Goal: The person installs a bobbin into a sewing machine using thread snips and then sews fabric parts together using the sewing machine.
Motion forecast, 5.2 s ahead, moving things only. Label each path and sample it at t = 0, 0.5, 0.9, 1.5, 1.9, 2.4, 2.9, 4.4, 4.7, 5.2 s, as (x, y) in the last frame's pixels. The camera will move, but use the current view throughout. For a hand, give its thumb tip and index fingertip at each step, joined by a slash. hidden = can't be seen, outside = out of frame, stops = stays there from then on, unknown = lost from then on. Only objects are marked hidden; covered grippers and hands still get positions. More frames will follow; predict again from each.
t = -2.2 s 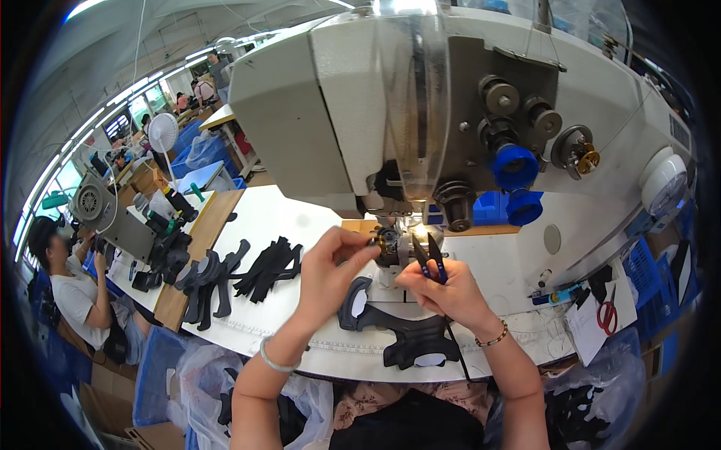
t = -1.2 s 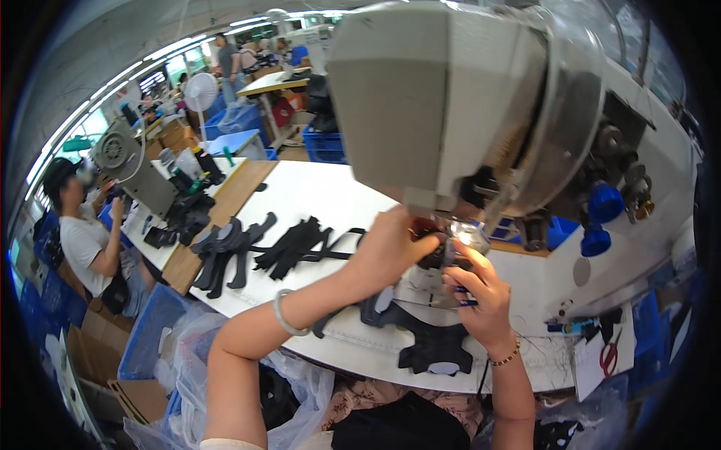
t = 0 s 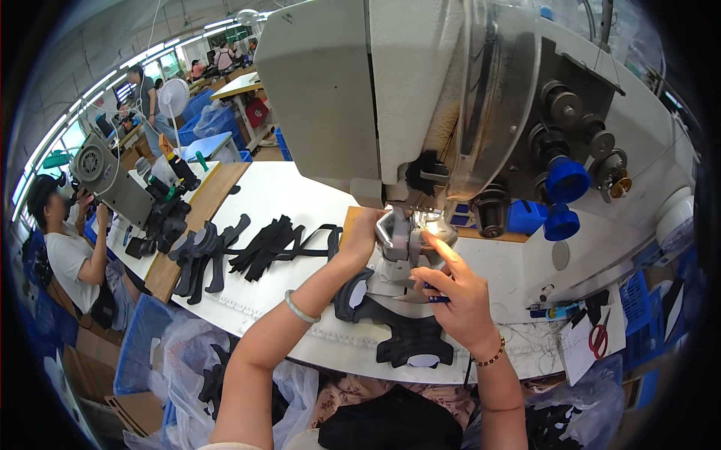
blue-handled thread snips: (435, 294) (434, 306) (442, 275) (588, 398) (600, 398) (522, 349) (520, 343) stops
black shoe fabric piece with grey patch: (350, 296) (350, 296) (350, 296) (350, 296) (350, 296) (350, 296) (350, 296) (352, 289) (322, 268) (350, 248)
left hand: (378, 204)/(395, 211) (405, 270)/(411, 269) (408, 323)/(420, 325) (534, 362)/(541, 334) (513, 392)/(536, 377) (151, 301)/(150, 295) (193, 287)/(190, 285) (358, 335)/(361, 318) (321, 275)/(326, 264) (334, 259)/(322, 277)
right hand: (428, 291)/(417, 276) (426, 299)/(421, 285) (447, 288)/(450, 264) (592, 378)/(577, 378) (599, 379)/(585, 378) (519, 355)/(528, 342) (518, 345)/(520, 336) (377, 302)/(364, 295) (426, 310)/(412, 297) (402, 279)/(394, 267)

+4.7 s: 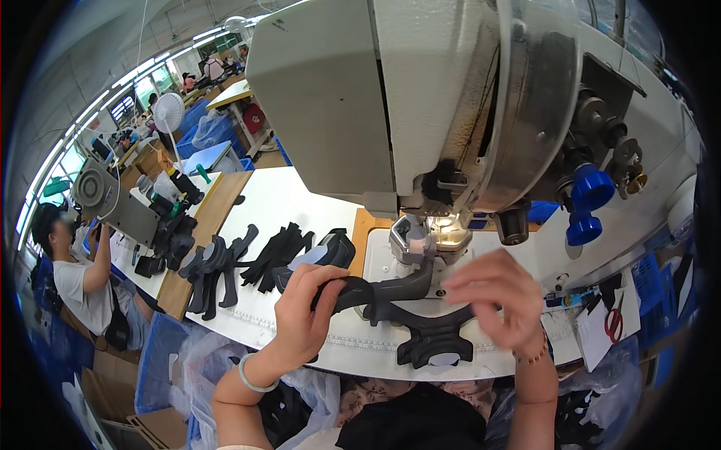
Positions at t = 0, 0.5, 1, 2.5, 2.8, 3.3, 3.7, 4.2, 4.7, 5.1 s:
black shoe fabric piece with grey patch: (338, 276) (366, 253) (397, 249) (379, 250) (382, 253) (376, 248) (382, 244) (382, 240) hidden hidden
left hand: (338, 286)/(343, 275) (351, 271)/(341, 290) (413, 250)/(391, 252) (385, 266)/(412, 247) (386, 266)/(416, 246) (385, 264)/(414, 244) (376, 266)/(414, 240) (378, 260)/(412, 240) (381, 260)/(411, 242) (386, 253)/(410, 240)
right hand: (448, 314)/(434, 304) (421, 283)/(413, 273) (448, 271)/(437, 257) (446, 280)/(444, 263) (451, 280)/(440, 257) (447, 279)/(441, 263) (447, 278)/(439, 258) (450, 276)/(436, 252) (447, 277)/(442, 267) (450, 275)/(442, 265)

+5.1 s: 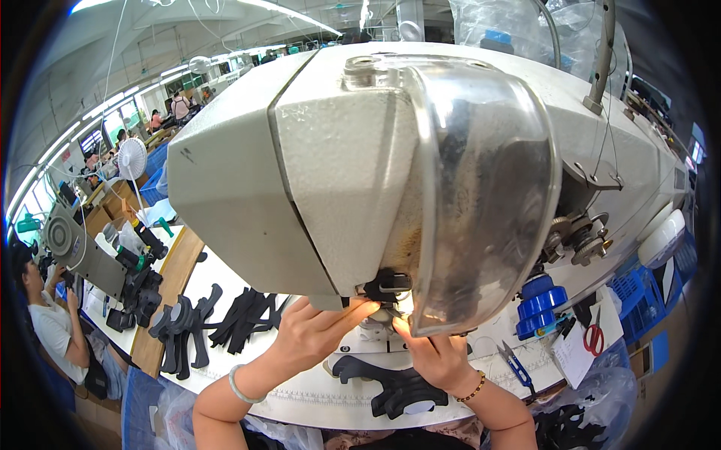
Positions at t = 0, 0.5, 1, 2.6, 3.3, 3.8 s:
black shoe fabric piece with grey patch: (404, 389) (404, 389) (404, 389) (403, 350) (372, 350) (367, 355)
left hand: (344, 319)/(366, 306) (354, 309)/(351, 300) (349, 311)/(370, 296) (251, 282)/(255, 283) (351, 347)/(367, 325) (352, 347)/(372, 324)
right hand: (410, 332)/(401, 326) (408, 337)/(398, 325) (409, 333)/(413, 329) (409, 375)/(393, 372) (379, 357)/(367, 349) (387, 356)/(366, 347)

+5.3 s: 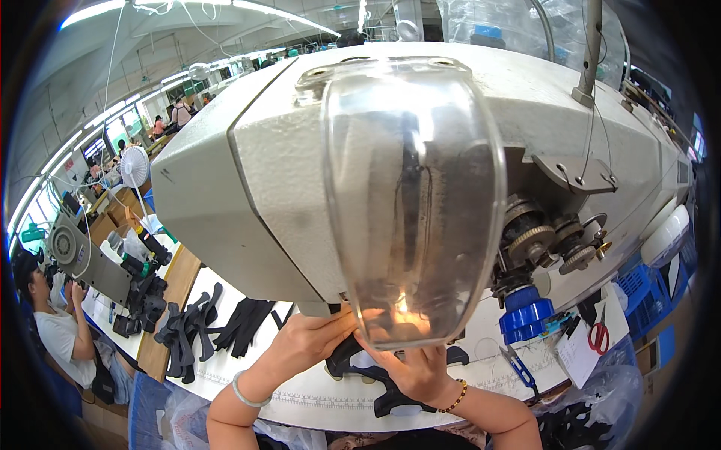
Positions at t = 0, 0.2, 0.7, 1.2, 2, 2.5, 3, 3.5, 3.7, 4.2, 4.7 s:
black shoe fabric piece with grey patch: (354, 350) (352, 350) (362, 343) (363, 339) (358, 327) (373, 393) (332, 357) (353, 323) (360, 320) (369, 324) (372, 332)
left hand: (354, 336)/(368, 313) (353, 334)/(366, 312) (357, 331)/(363, 307) (358, 329)/(363, 309) (357, 313)/(358, 300) (333, 432)/(356, 424) (322, 351)/(315, 349) (342, 324)/(323, 339) (350, 324)/(335, 336) (348, 344)/(365, 325) (347, 343)/(364, 327)
right hand: (387, 349)/(361, 336) (385, 350)/(362, 338) (388, 346)/(378, 337) (391, 347)/(373, 330) (392, 334)/(377, 318) (388, 384)/(373, 382) (395, 383)/(394, 371) (396, 325)/(379, 325) (403, 325)/(378, 325) (393, 338)/(387, 331) (397, 337)/(388, 333)

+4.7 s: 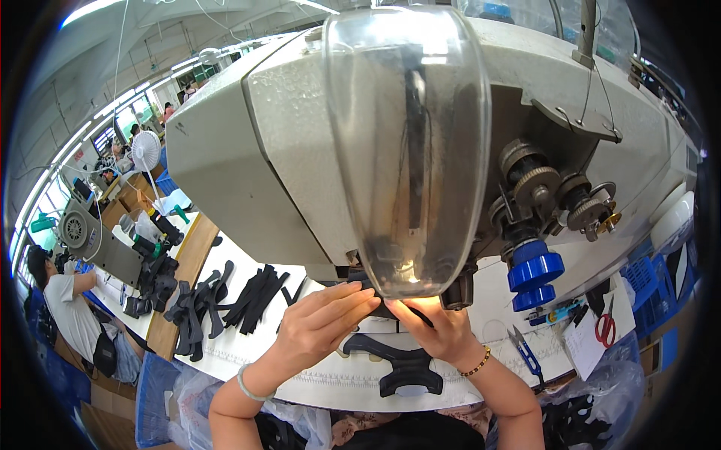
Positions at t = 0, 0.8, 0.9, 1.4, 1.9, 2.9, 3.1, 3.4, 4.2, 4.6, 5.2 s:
black shoe fabric piece with grey patch: (381, 306) hidden hidden hidden hidden hidden (195, 251) (198, 296) stops
black shoe fabric piece with grey patch: (410, 370) (410, 370) (410, 370) (410, 370) (410, 370) (410, 370) (397, 363) (409, 362) (377, 315) (373, 310) (368, 325)
narrow black fabric strip: hidden hidden hidden hidden hidden hidden hidden hidden (316, 277) (293, 267) (351, 302)
left hand: (356, 317)/(373, 299) (358, 300)/(380, 277) (360, 300)/(380, 278) (362, 298)/(374, 285) (362, 296)/(364, 286) (346, 277)/(359, 264) (201, 285)/(207, 264) (198, 316)/(199, 299) (314, 296)/(312, 284) (292, 275)/(291, 277) (352, 319)/(370, 298)
right hand: (406, 313)/(397, 308) (411, 316)/(403, 300) (411, 318)/(403, 300) (417, 312)/(410, 297) (412, 315)/(407, 303) (413, 296)/(426, 298) (399, 371)/(412, 342) (415, 389)/(413, 365) (410, 320)/(388, 314) (404, 323)/(389, 311) (399, 327)/(385, 320)

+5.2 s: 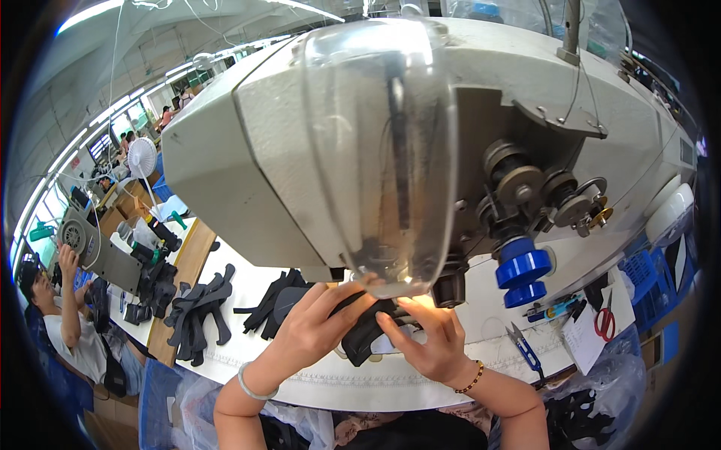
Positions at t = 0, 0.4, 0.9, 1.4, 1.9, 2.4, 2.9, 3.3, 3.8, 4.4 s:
black shoe fabric piece with grey patch: (366, 324) (369, 330) (365, 335) (362, 338) (348, 335) (344, 328) (345, 324) (357, 306) (360, 305) (381, 374)
left hand: (350, 319)/(367, 298) (349, 323)/(361, 304) (345, 331)/(362, 307) (348, 326)/(369, 305) (344, 312)/(362, 295) (345, 315)/(377, 284) (349, 311)/(378, 282) (354, 293)/(362, 280) (356, 293)/(368, 277) (353, 407)/(371, 389)
right hand: (398, 326)/(383, 319) (396, 328)/(381, 319) (397, 328)/(381, 323) (394, 331)/(385, 325) (389, 332)/(379, 322) (388, 324)/(376, 314) (390, 321)/(376, 305) (397, 310)/(378, 296) (403, 312)/(380, 295) (390, 363)/(377, 358)

